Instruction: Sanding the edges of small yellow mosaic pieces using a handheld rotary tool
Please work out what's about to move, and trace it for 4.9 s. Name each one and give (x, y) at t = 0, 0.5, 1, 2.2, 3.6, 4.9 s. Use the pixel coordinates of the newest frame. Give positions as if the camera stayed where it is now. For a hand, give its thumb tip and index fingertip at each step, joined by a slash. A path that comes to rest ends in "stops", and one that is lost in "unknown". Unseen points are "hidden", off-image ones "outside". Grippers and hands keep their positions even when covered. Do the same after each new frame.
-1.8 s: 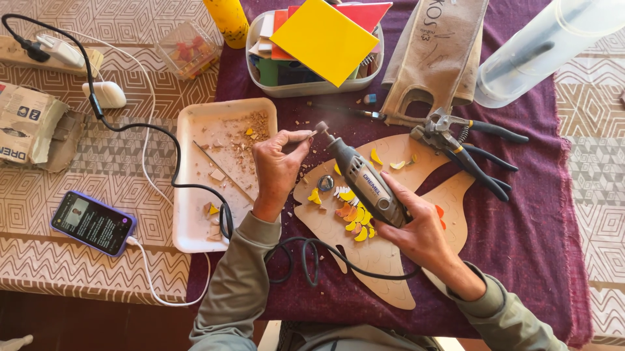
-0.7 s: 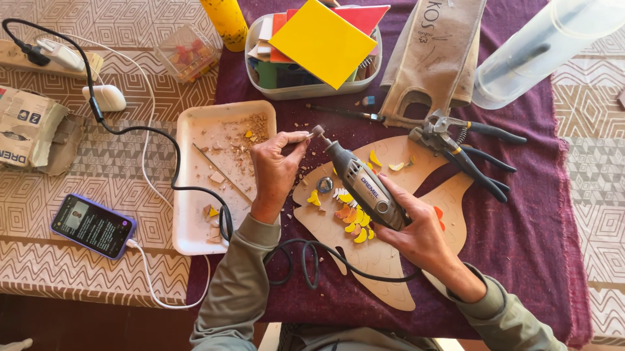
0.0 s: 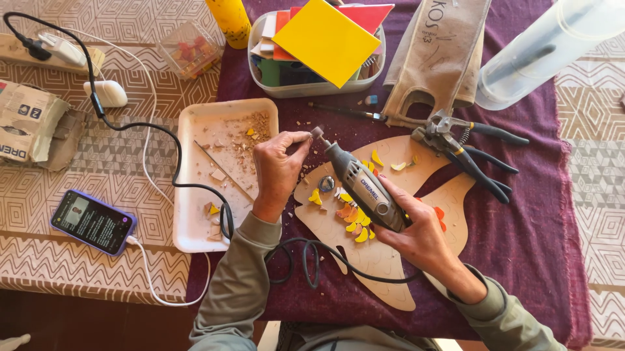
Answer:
gray Dremel rotary tool: (367, 190) (370, 186) (369, 186) (370, 186) (427, 159) (406, 165)
small yellow crescent mosaic piece: (311, 137) (313, 133) (313, 134) (311, 134) (387, 157) hidden
left hand: (310, 137)/(311, 134) (309, 138)/(311, 136) (308, 135)/(310, 134) (314, 140)/(307, 135) (387, 152)/(391, 151) (343, 172)/(356, 178)
right hand: (370, 225)/(376, 176) (375, 221)/(382, 173) (373, 222)/(381, 173) (373, 222)/(381, 173) (411, 204)/(445, 157) (393, 213)/(419, 163)

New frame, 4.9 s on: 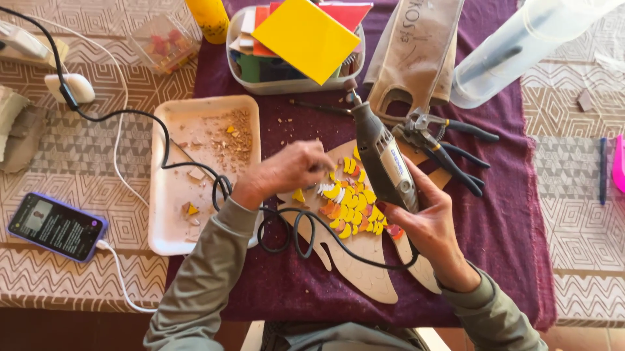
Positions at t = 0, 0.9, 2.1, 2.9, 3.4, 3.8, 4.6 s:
gray Dremel rotary tool: (385, 161) (358, 181) (354, 183) stops
left hand: (323, 169)/(336, 175) (298, 133)/(294, 130) (300, 138)/(282, 125) (294, 142)/(280, 122) stops
right hand: (374, 208)/(396, 159) (360, 216)/(367, 168) (357, 219)/(363, 170) (357, 220)/(365, 173) (357, 220)/(363, 172) (356, 219)/(362, 172) (353, 223)/(359, 175)

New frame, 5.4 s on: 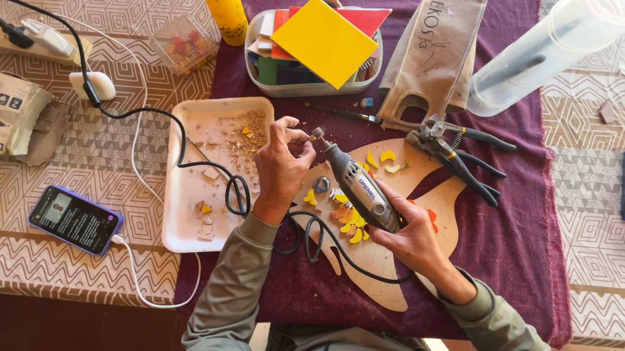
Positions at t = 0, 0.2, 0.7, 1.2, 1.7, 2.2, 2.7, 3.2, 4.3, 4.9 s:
left hand: (306, 146)/(295, 123) (307, 141)/(306, 121) (308, 145)/(294, 121) (308, 145)/(292, 121) (308, 146)/(292, 121) (308, 145)/(293, 122) (307, 145)/(292, 122) (308, 146)/(291, 121) (307, 136)/(306, 127) (308, 141)/(289, 105)

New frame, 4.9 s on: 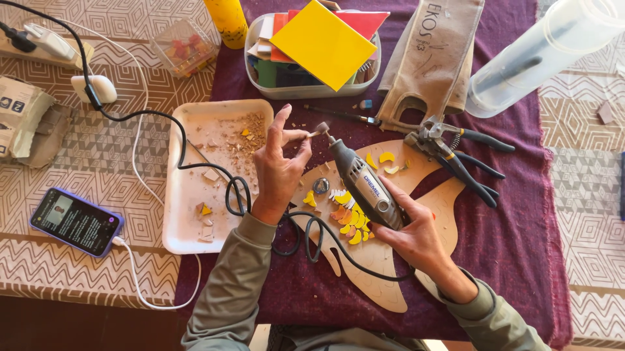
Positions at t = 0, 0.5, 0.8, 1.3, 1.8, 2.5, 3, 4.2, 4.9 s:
left hand: (308, 141)/(288, 106) (304, 139)/(272, 102) (304, 139)/(272, 104) (308, 142)/(276, 104) (306, 140)/(275, 104) (305, 143)/(271, 104) (306, 142)/(273, 104) (305, 142)/(302, 134) (308, 140)/(312, 138)

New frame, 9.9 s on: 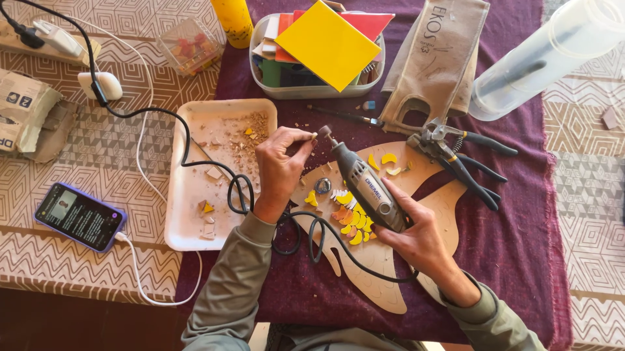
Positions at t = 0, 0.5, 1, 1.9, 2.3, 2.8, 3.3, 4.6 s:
left hand: (315, 138)/(314, 134) (313, 139)/(310, 136) (310, 144)/(291, 125) (314, 143)/(290, 119) (314, 142)/(291, 120) (315, 143)/(292, 119) (312, 142)/(292, 119) (317, 142)/(289, 110)

